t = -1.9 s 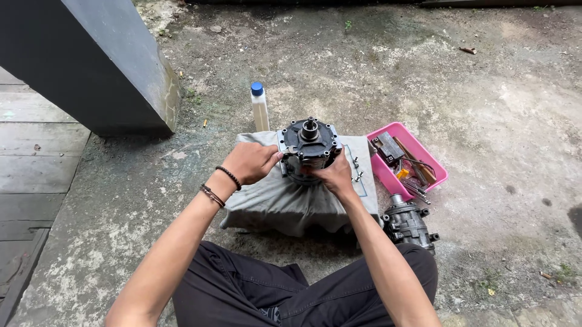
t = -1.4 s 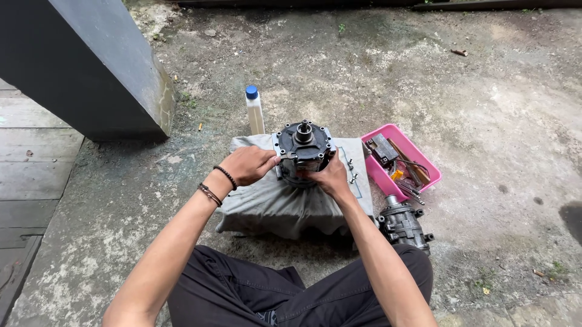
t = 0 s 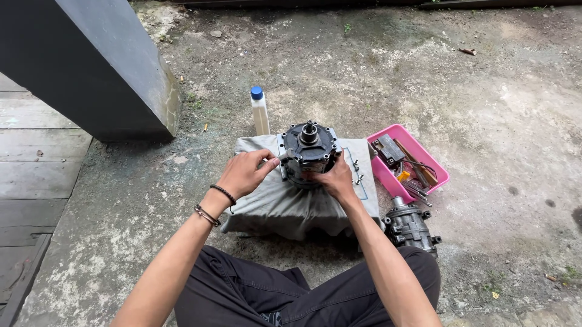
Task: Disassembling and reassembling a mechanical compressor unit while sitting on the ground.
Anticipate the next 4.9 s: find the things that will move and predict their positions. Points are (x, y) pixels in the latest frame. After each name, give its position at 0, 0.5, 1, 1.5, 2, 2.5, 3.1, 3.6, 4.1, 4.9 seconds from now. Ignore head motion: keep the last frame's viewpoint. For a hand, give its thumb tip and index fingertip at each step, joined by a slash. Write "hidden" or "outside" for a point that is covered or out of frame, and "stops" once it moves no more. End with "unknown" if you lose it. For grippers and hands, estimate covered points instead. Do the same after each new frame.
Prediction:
steel combination wrench: (281, 160) (285, 159) (290, 159) (294, 164) (285, 163) (283, 161) (289, 158) (298, 166) (288, 156) (294, 159)
left hand: (275, 161)/(272, 168) (279, 159)/(264, 166) (282, 163)/(268, 167) (289, 169)/(283, 185) (287, 170)/(280, 184) (275, 165)/(271, 172) (278, 158)/(274, 160) (296, 177)/(290, 175) (277, 161)/(272, 161) (282, 166)/(278, 164)
right hand: (297, 172)/(326, 145) (301, 172)/(327, 145) (301, 173)/(326, 147) (301, 173)/(327, 148) (299, 173)/(325, 150) (299, 173)/(325, 152) (302, 173)/(325, 151) (300, 173)/(325, 152) stops

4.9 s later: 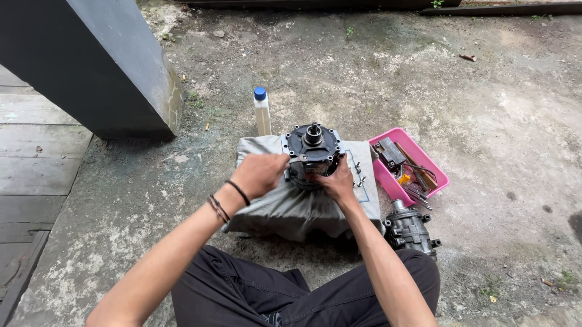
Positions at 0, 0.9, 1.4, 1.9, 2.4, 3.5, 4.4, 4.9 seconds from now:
steel combination wrench: (295, 159) (282, 156) (291, 159) (300, 172) (284, 164) (288, 172) (298, 163) (303, 177)
left hand: (282, 166)/(279, 164) (272, 161)/(266, 156) (279, 163)/(276, 161) (306, 171)/(310, 176) (284, 171)/(282, 176) (286, 177)/(284, 172) (293, 168)/(293, 165) (303, 183)/(308, 172)
right hand: (301, 175)/(327, 158) (298, 173)/(324, 155) (297, 173)/(323, 157) (300, 174)/(324, 157) (298, 173)/(325, 155) (299, 176)/(328, 148) (302, 174)/(329, 151) (304, 173)/(331, 147)

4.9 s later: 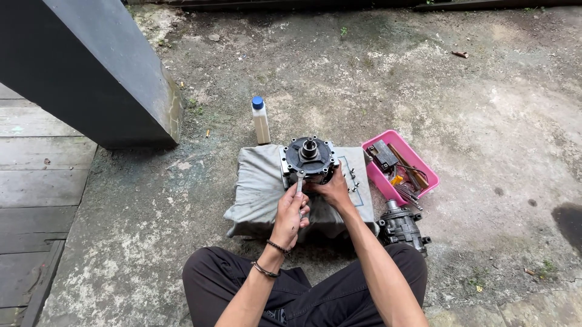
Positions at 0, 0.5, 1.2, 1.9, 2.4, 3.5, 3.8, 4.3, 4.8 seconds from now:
steel combination wrench: (299, 186) (288, 180) (291, 171) (297, 184) (280, 179) (297, 176) (293, 176) (289, 166) (295, 169)
left hand: (299, 193)/(304, 181) (283, 187)/(286, 183) (284, 173)/(282, 172) (296, 193)/(303, 193) (281, 185)/(279, 190) (297, 183)/(289, 185) (294, 182)/(286, 184) (285, 167)/(279, 164) (291, 173)/(283, 173)
right hand: (301, 181)/(325, 154) (299, 184)/(323, 157) (299, 182)/(324, 155) (301, 182)/(325, 156) (302, 185)/(322, 160) (309, 179)/(331, 144) stops

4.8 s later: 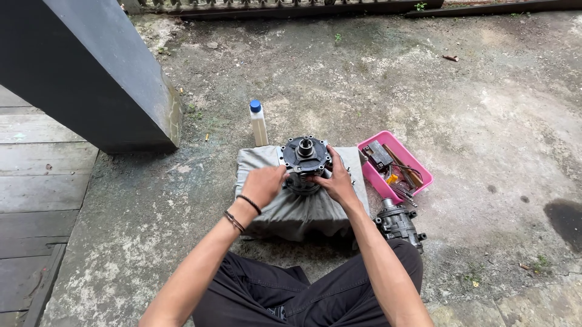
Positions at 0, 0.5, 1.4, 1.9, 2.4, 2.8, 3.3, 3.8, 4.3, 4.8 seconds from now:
steel combination wrench: (290, 171) (278, 172) (287, 168) (290, 169) (299, 179) (285, 172) (287, 170) (291, 172) (285, 172) (285, 169)
left hand: (286, 175)/(278, 176) (277, 180)/(277, 181) (280, 173)/(273, 171) (284, 174)/(276, 174) (303, 185)/(302, 192) (281, 177)/(276, 176) (283, 172)/(276, 170) (288, 177)/(281, 178) (289, 176)/(290, 177) (287, 173)/(282, 176)

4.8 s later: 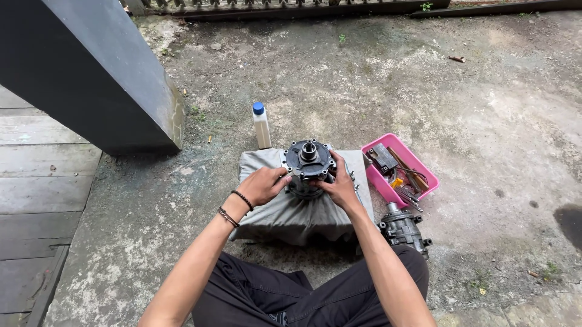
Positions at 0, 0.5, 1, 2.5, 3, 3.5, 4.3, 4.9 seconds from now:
steel combination wrench: (286, 174) (292, 175) (301, 189) (298, 192) (260, 193) (267, 193) stops
short silver bolt: hidden hidden hidden hidden hidden (299, 175) (326, 148) (345, 181)
left hand: (288, 178)/(283, 181) (287, 176)/(282, 179) (305, 192)/(311, 193) (295, 193)/(301, 189) (263, 197)/(270, 195) (272, 197)/(276, 195) stops
right hand: (308, 183)/(329, 150) (306, 183)/(328, 150) (309, 185)/(328, 151) (309, 182)/(330, 150) (303, 179)/(323, 149) (299, 177)/(301, 173) (324, 152)/(323, 149) (341, 193)/(344, 190)

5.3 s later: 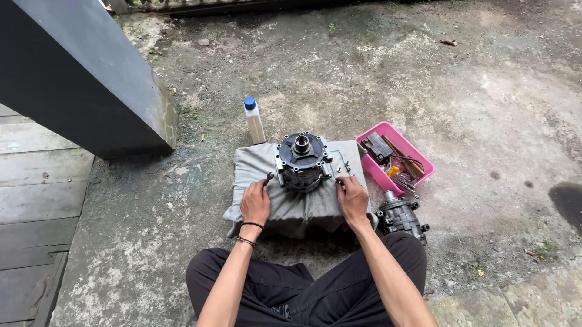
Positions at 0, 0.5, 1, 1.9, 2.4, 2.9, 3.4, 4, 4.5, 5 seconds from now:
steel combination wrench: (266, 181) (267, 183) (265, 185) (262, 187) (260, 190) (240, 197) stops
small dark metal fitting: (340, 182) (347, 181) (341, 181) (342, 184) (342, 185) (301, 196) (260, 198) (255, 198) (244, 174) (253, 171)
left hand: (265, 188)/(265, 181) (264, 189)/(266, 181) (265, 189)/(265, 183) (266, 190)/(265, 184) (266, 190)/(264, 184) (296, 204)/(294, 187) (267, 200)/(267, 184) (259, 197)/(261, 191) (249, 174)/(249, 169) (259, 171)/(257, 168)
right hand: (337, 184)/(337, 180) (341, 181)/(342, 178) (339, 184)/(340, 181) (340, 184)/(338, 182) (342, 181)/(340, 177) (306, 197)/(304, 190) (262, 199)/(257, 195) (260, 198)/(256, 192) (294, 230)/(293, 216) (306, 232)/(305, 222)

